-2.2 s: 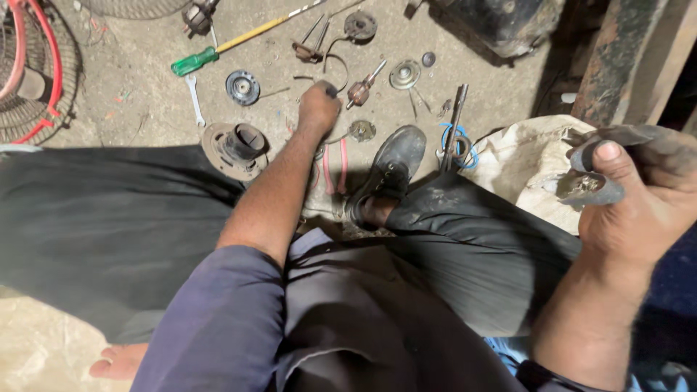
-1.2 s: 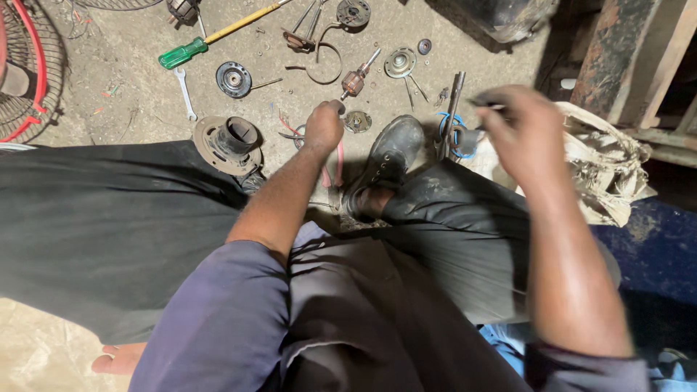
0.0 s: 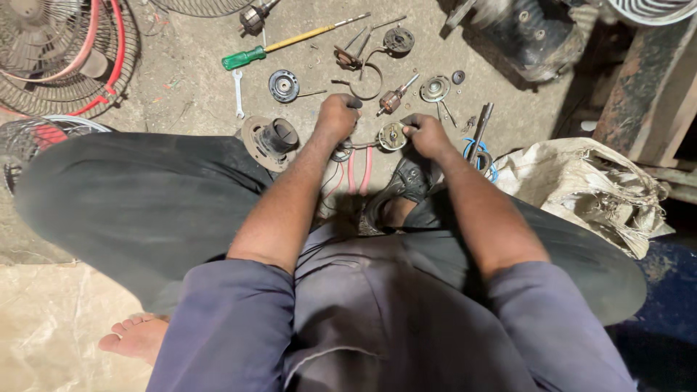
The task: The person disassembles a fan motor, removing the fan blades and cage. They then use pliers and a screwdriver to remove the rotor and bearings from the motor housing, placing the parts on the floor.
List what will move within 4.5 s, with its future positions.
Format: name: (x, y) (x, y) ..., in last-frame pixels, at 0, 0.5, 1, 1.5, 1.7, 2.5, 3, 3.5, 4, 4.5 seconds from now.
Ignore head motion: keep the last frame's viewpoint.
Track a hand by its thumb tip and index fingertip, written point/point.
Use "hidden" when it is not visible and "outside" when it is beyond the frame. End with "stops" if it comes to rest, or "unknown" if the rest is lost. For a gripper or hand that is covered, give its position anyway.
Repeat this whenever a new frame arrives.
round motor end cap with brushes and wire: (392, 136) (379, 163) (346, 226) (343, 217) (344, 216) (336, 221) (332, 228) (336, 232) (341, 232) (332, 236)
left hand: (359, 113)/(358, 107) (366, 155)/(365, 126) (349, 204)/(350, 177) (355, 199)/(351, 172) (358, 201)/(352, 174) (357, 198)/(348, 170) (359, 204)/(339, 157) (365, 204)/(346, 161) (363, 206)/(356, 173) (359, 202)/(345, 171)
right hand: (403, 128)/(403, 122) (405, 137)/(398, 132) (380, 192)/(385, 176) (368, 204)/(374, 192) (369, 199)/(374, 190) (367, 202)/(368, 190) (371, 206)/(369, 195) (375, 205)/(375, 190) (376, 206)/(367, 192) (371, 209)/(363, 193)

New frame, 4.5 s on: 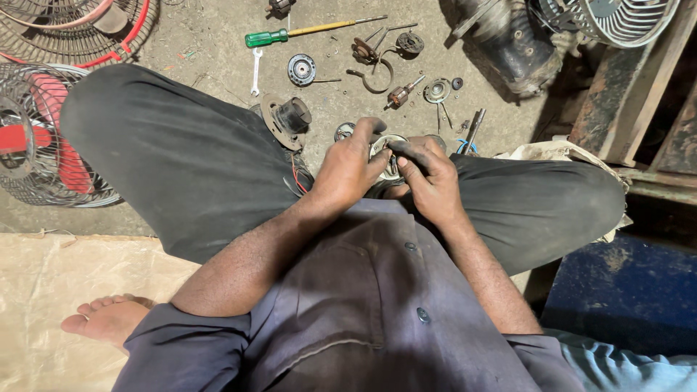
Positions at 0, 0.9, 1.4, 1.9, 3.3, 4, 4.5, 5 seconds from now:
round motor end cap with brushes and wire: (388, 156) (393, 156) (391, 155) (391, 151) (396, 155) (396, 154) (401, 155) (402, 156)
left hand: (389, 153)/(379, 123) (385, 159)/(394, 149) (391, 184)/(393, 149) (392, 177)/(392, 150) (384, 156)/(381, 130) (390, 158)/(389, 133) (396, 157)/(394, 134) (389, 155)/(390, 140)
right hand: (399, 161)/(394, 144) (408, 157)/(396, 139) (407, 159)/(397, 138) (402, 157)/(399, 136) (397, 166)/(397, 142) (399, 168)/(411, 140) (404, 167)/(412, 146) (400, 169)/(406, 146)

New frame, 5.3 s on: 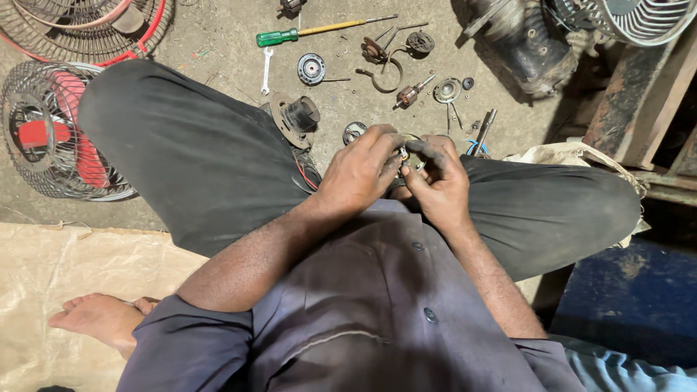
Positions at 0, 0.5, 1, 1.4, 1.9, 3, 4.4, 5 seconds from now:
left hand: (398, 163)/(402, 141) (394, 164)/(402, 142) (395, 159)/(387, 133) (395, 158)/(383, 126) (393, 159)/(383, 132) stops
right hand: (405, 171)/(411, 147) (401, 170)/(409, 146) (401, 171)/(407, 143) (400, 170)/(411, 148) (397, 174)/(399, 144) (397, 176)/(399, 145) (397, 177)/(402, 144) (393, 177)/(396, 148)

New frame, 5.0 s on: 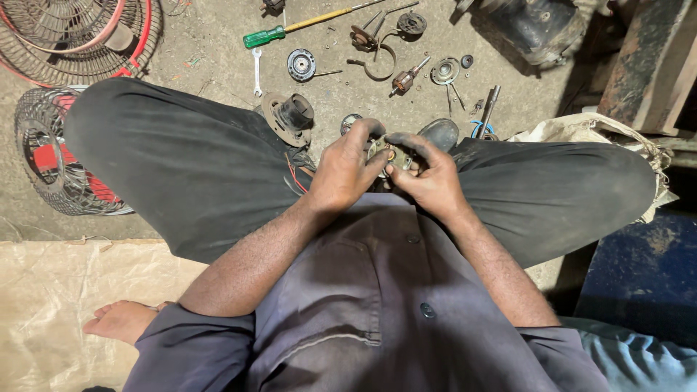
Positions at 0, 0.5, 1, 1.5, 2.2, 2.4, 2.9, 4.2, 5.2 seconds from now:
left hand: (386, 155)/(375, 127) (389, 162)/(388, 144) (388, 178)/(395, 153) (388, 176)/(394, 152) (389, 155)/(384, 142) (391, 151)/(383, 136) (391, 148)/(380, 127) (392, 154)/(382, 120) (381, 160)/(386, 141)
right hand: (390, 169)/(391, 140) (393, 164)/(399, 136) (398, 165)/(402, 136) (392, 168)/(397, 135) (391, 162)/(398, 129) (390, 163)/(396, 129) (392, 165)/(408, 132) (390, 168)/(395, 136) (389, 170)/(402, 138)

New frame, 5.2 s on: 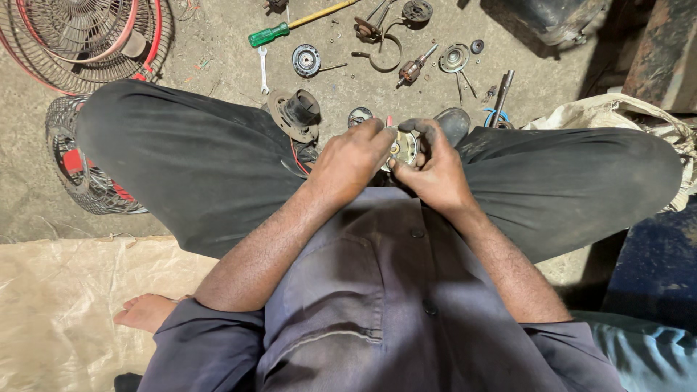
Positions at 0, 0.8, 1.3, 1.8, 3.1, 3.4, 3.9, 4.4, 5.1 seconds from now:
round motor end cap with brushes and wire: (401, 147) (398, 143) (394, 143) (394, 143) (465, 117) (453, 118) (452, 117) (451, 115) (446, 120)
long thin bolt: (333, 68) (333, 68) (333, 68) (333, 68) (333, 68) (335, 65) (346, 58) (418, 115) (422, 127)
left hand: (383, 153)/(388, 133) (390, 179)/(393, 144) (390, 175)/(392, 149) (392, 174)/(393, 147) (319, 55)/(313, 59) (330, 65)/(335, 65) (343, 51)/(346, 54) (432, 119)/(429, 114) (426, 131)/(425, 123)
right hand: (393, 163)/(406, 129) (400, 157)/(415, 122) (401, 161)/(413, 124) (399, 157)/(412, 121) (466, 128)/(476, 110) (452, 133)/(457, 116) (451, 131)/(461, 114) (446, 128)/(458, 105) (444, 132)/(457, 108)

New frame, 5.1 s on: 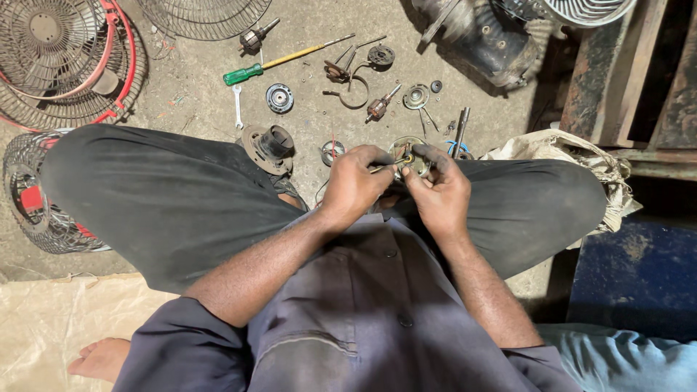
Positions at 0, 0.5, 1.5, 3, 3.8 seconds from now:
round motor end cap with brushes and wire: (408, 158) (408, 161) (450, 145) (421, 147) (414, 155)
long thin bolt: (387, 166) (389, 162) (330, 101) (330, 125) (330, 125)
left hand: (391, 169)/(389, 161) (392, 164)/(389, 154) (334, 97)/(334, 93) (398, 141)/(399, 116) (407, 191)/(412, 153)
right hand: (407, 169)/(418, 146) (409, 170)/(418, 148) (450, 159)/(465, 142) (417, 160)/(434, 133) (412, 167)/(426, 139)

